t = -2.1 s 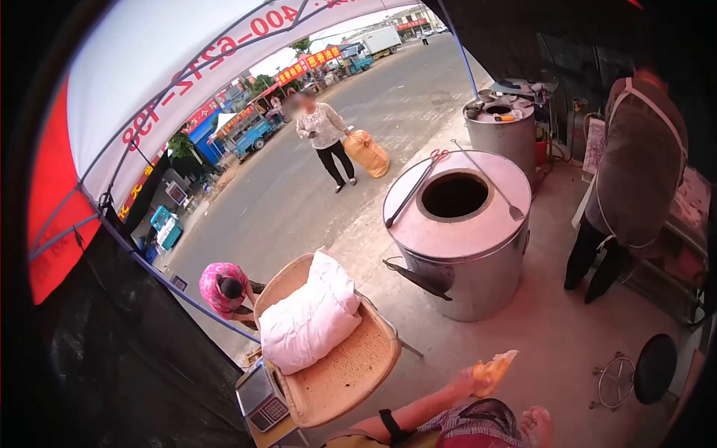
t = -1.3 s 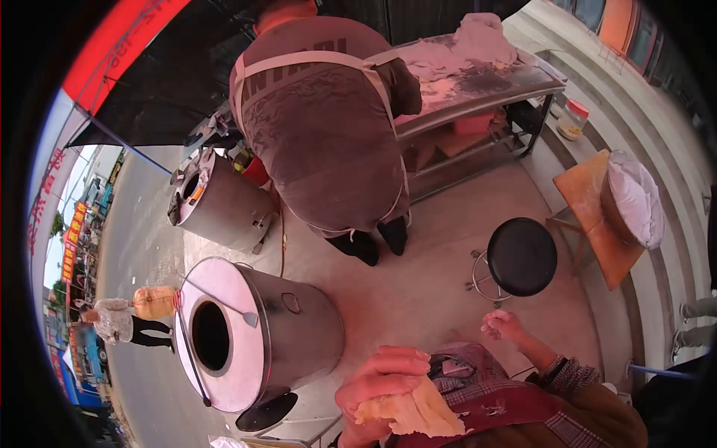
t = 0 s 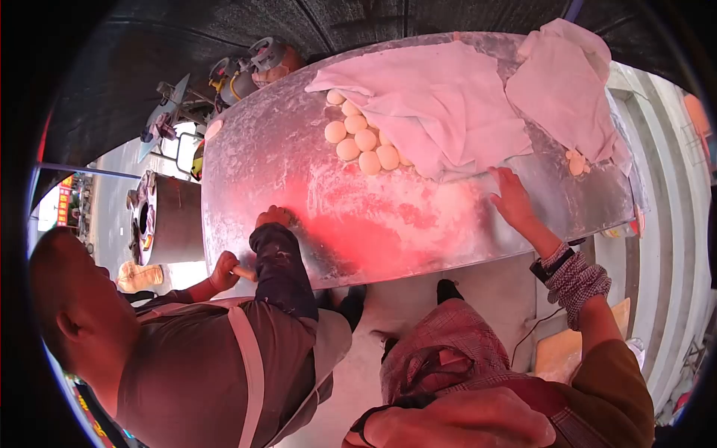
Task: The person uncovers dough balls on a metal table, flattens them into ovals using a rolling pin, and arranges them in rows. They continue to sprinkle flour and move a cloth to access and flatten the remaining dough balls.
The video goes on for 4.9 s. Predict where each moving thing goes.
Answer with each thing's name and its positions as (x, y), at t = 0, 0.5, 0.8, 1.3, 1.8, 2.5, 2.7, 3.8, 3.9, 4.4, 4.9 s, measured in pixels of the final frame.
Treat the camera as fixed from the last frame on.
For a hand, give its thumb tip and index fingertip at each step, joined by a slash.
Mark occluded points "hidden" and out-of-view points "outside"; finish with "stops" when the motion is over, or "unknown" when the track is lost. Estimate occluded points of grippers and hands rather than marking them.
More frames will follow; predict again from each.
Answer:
piece of golden flatbread: hidden (414, 261) (497, 256) (595, 185) stops
large white cloth: (431, 106) (426, 90) (447, 88) stops
long wooden rolling pin: hidden (457, 37) (457, 37) (457, 37) (457, 37) (456, 47) (460, 62) (529, 80) (549, 78) (489, 149) (530, 107)
left hand: outside (412, 258)/(410, 248) (481, 250)/(479, 245) (510, 222)/(499, 205) (518, 198)/(514, 180) (516, 196)/(507, 177) (517, 198)/(508, 178) (393, 222)/(370, 220) (394, 209)/(373, 206) (441, 204)/(425, 194) (470, 182)/(447, 177)
right hand: (491, 196)/(492, 174) (484, 104)/(486, 91) (498, 234)/(494, 231) (593, 156)/(598, 140) (512, 76)/(511, 71) (454, 54)/(463, 49) (473, 86)/(475, 79) (529, 105)/(535, 100) (544, 102)/(550, 100) (499, 163)/(502, 151) (533, 128)/(538, 123)

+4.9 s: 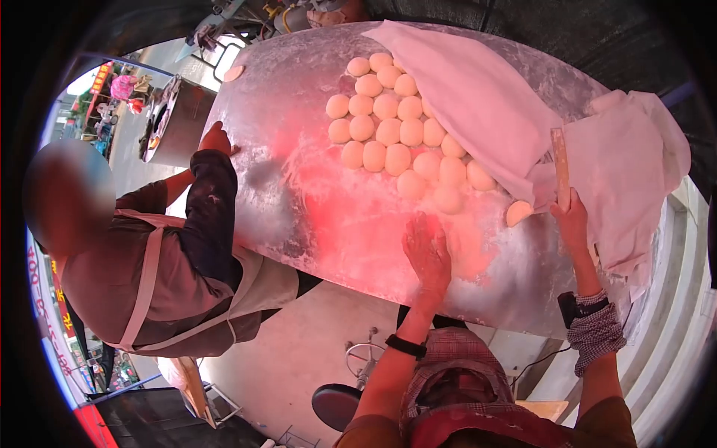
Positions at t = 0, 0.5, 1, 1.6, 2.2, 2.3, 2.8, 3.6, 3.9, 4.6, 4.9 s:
long wooden rolling pin: (561, 177) (541, 243) (415, 259) (434, 265) (532, 275) (533, 281) (505, 284) (415, 235) (380, 243) (403, 265) (387, 259)
pale dough ball: (353, 155) (339, 196) (346, 214) (380, 224) (353, 218) (353, 218) (372, 231) (369, 235) (375, 240) (375, 247) (371, 254)
left hand: (438, 229)/(418, 211) (349, 191)/(332, 179) (347, 216)/(339, 200) (389, 232)/(389, 217) (491, 243)/(477, 222) (509, 249)/(500, 225) (387, 231)/(383, 214) (395, 247)/(387, 222) (345, 215)/(327, 194) (372, 236)/(364, 217) (349, 255)/(339, 244)
right hand: (552, 203)/(561, 199) (525, 268)/(531, 264) (413, 291)/(424, 287) (426, 297)/(433, 292) (515, 288)/(518, 285) (517, 292)/(520, 289) (491, 299)/(495, 296) (416, 264)/(426, 251) (392, 253)/(391, 229) (413, 279)/(412, 260) (401, 273)/(403, 256)

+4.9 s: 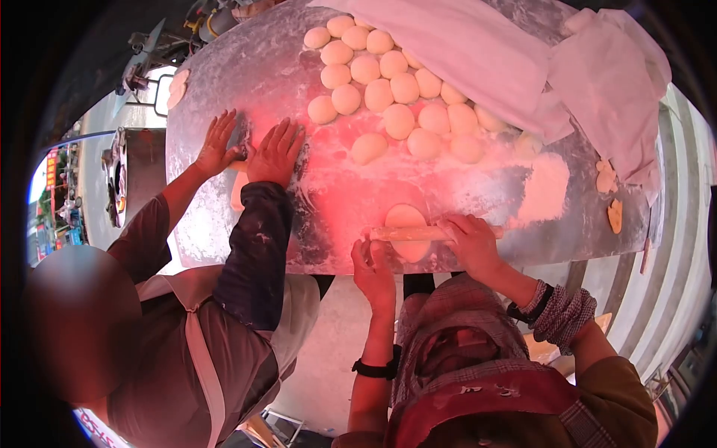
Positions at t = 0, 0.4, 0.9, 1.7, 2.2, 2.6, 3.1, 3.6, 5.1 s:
long wooden rolling pin: (432, 233) (421, 210) (441, 229) (426, 247) (434, 250) (468, 257) (486, 243) (457, 211) (451, 245)
pale dough ball: (407, 232) (403, 225) (390, 227) (409, 239) (344, 220) (309, 208) stops
pale dough ball: (369, 148) (369, 148) (369, 148) (369, 148) (369, 148) (386, 193) (438, 213) stops
left hand: (382, 241)/(366, 232) (389, 213)/(356, 192) (378, 220)/(369, 211) (411, 261)/(383, 235) (337, 194)/(317, 179) (403, 190)/(390, 171) (432, 205)/(416, 188) (397, 187)/(366, 169) (419, 260)/(401, 237)
right hand: (445, 241)/(441, 222) (418, 219)/(412, 187) (468, 236)/(460, 219) (440, 267)/(436, 234) (457, 256)/(453, 239) (487, 268)/(490, 250) (506, 261)/(511, 244) (465, 210)/(462, 184) (458, 275)/(454, 247)

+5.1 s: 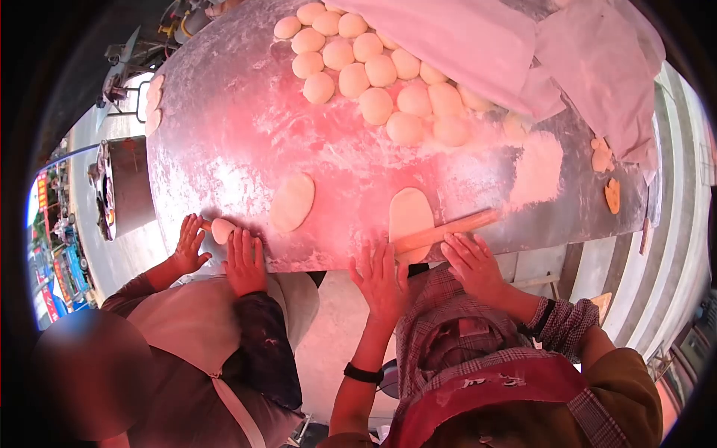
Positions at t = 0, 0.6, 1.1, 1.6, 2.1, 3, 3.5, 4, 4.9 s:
long wooden rolling pin: (439, 234) (433, 228) (428, 215) (436, 232) (432, 224) (458, 239) (500, 234) (436, 207) (431, 224)
pale dough ball: (292, 202) (292, 202) (292, 202) (292, 202) (311, 206) (243, 89) stops
pale dough ball: (411, 224) (408, 235) (413, 227) (327, 160) (226, 65) (226, 65) (226, 65) hidden hidden
pale dough ball: (319, 87) (319, 87) (319, 87) (319, 87) (319, 87) (361, 143) (418, 188) (415, 201) (398, 217)
left hand: (407, 251)/(386, 229) (387, 247)/(376, 239) (414, 201)/(393, 172) (296, 158)/(304, 155) (295, 197)/(278, 191) (379, 149)/(362, 124) (427, 191)/(417, 171) (387, 187)/(353, 169) (386, 231)/(370, 219)
right hand: (449, 265)/(443, 236) (459, 240)/(456, 219) (430, 220)/(430, 185) (460, 242)/(454, 226) (457, 241)/(453, 222) (477, 264)/(478, 244) (515, 258)/(517, 237) (451, 208)/(441, 180) (451, 233)/(444, 209)

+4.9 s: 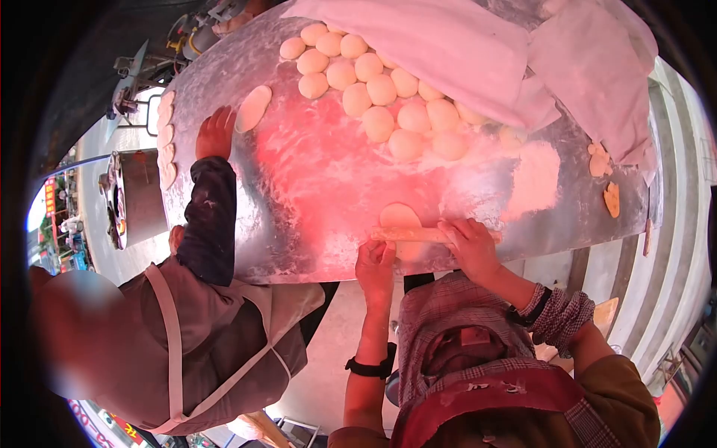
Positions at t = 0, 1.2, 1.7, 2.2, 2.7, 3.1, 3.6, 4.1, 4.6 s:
long wooden rolling pin: (432, 235) (451, 263) (471, 254) (503, 251) (485, 230) (449, 186) (467, 231) (408, 209) (409, 205)
pale dough ball: (401, 230) (396, 244) (241, 138) hidden hidden hidden hidden hidden hidden
pale dough ball: (407, 144) (407, 144) (414, 176) (414, 197) (425, 209) (422, 202) (424, 227) (389, 226) (389, 226)
left hand: (390, 243)/(375, 232) (378, 237)/(361, 220) (428, 172)/(413, 153) (437, 204)/(433, 182) (445, 207)/(421, 185) (399, 178)/(374, 158) (407, 214)/(397, 196) (364, 198)/(335, 183) (373, 210)/(342, 191)
right hand: (452, 244)/(445, 221) (457, 265)/(454, 254) (483, 266)/(486, 249) (512, 263)/(516, 248) (497, 246)/(499, 227) (436, 187)/(435, 152) (475, 240)/(466, 219) (399, 212)/(388, 186) (405, 217)/(394, 183)

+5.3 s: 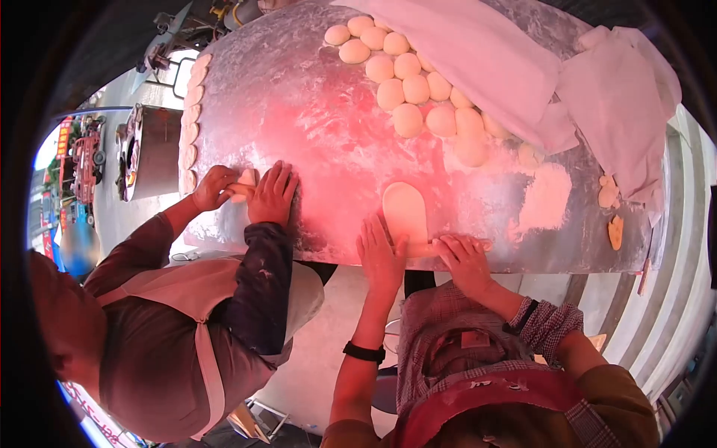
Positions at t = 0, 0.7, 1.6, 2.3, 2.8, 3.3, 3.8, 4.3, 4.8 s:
long wooden rolling pin: (431, 248) (449, 233) (513, 250) (470, 216) (431, 202) (441, 221) (387, 176) (399, 198) (384, 156)
pale dough ball: (404, 215) (276, 82) (278, 81) (278, 81) (278, 81) (278, 81) (278, 81) hidden hidden
pale dough ball: (408, 120) (408, 120) (419, 167) (416, 206) (415, 202) (399, 199) (371, 193) (371, 193) (380, 209)
left hand: (405, 232)/(372, 209) (320, 102)/(308, 96) (439, 175)/(435, 157) (430, 201)/(414, 179) (399, 201)/(378, 178) (385, 201)/(378, 198) (354, 167)/(328, 152) (354, 191)/(330, 176) (378, 198)/(367, 190)
right hand: (444, 262)/(438, 240) (468, 253)/(467, 232) (530, 273)/(532, 254) (494, 240)/(492, 217) (434, 207)/(436, 174) (464, 231)/(460, 210) (390, 180)/(385, 149) (397, 197)/(394, 167) (402, 168)/(401, 149)

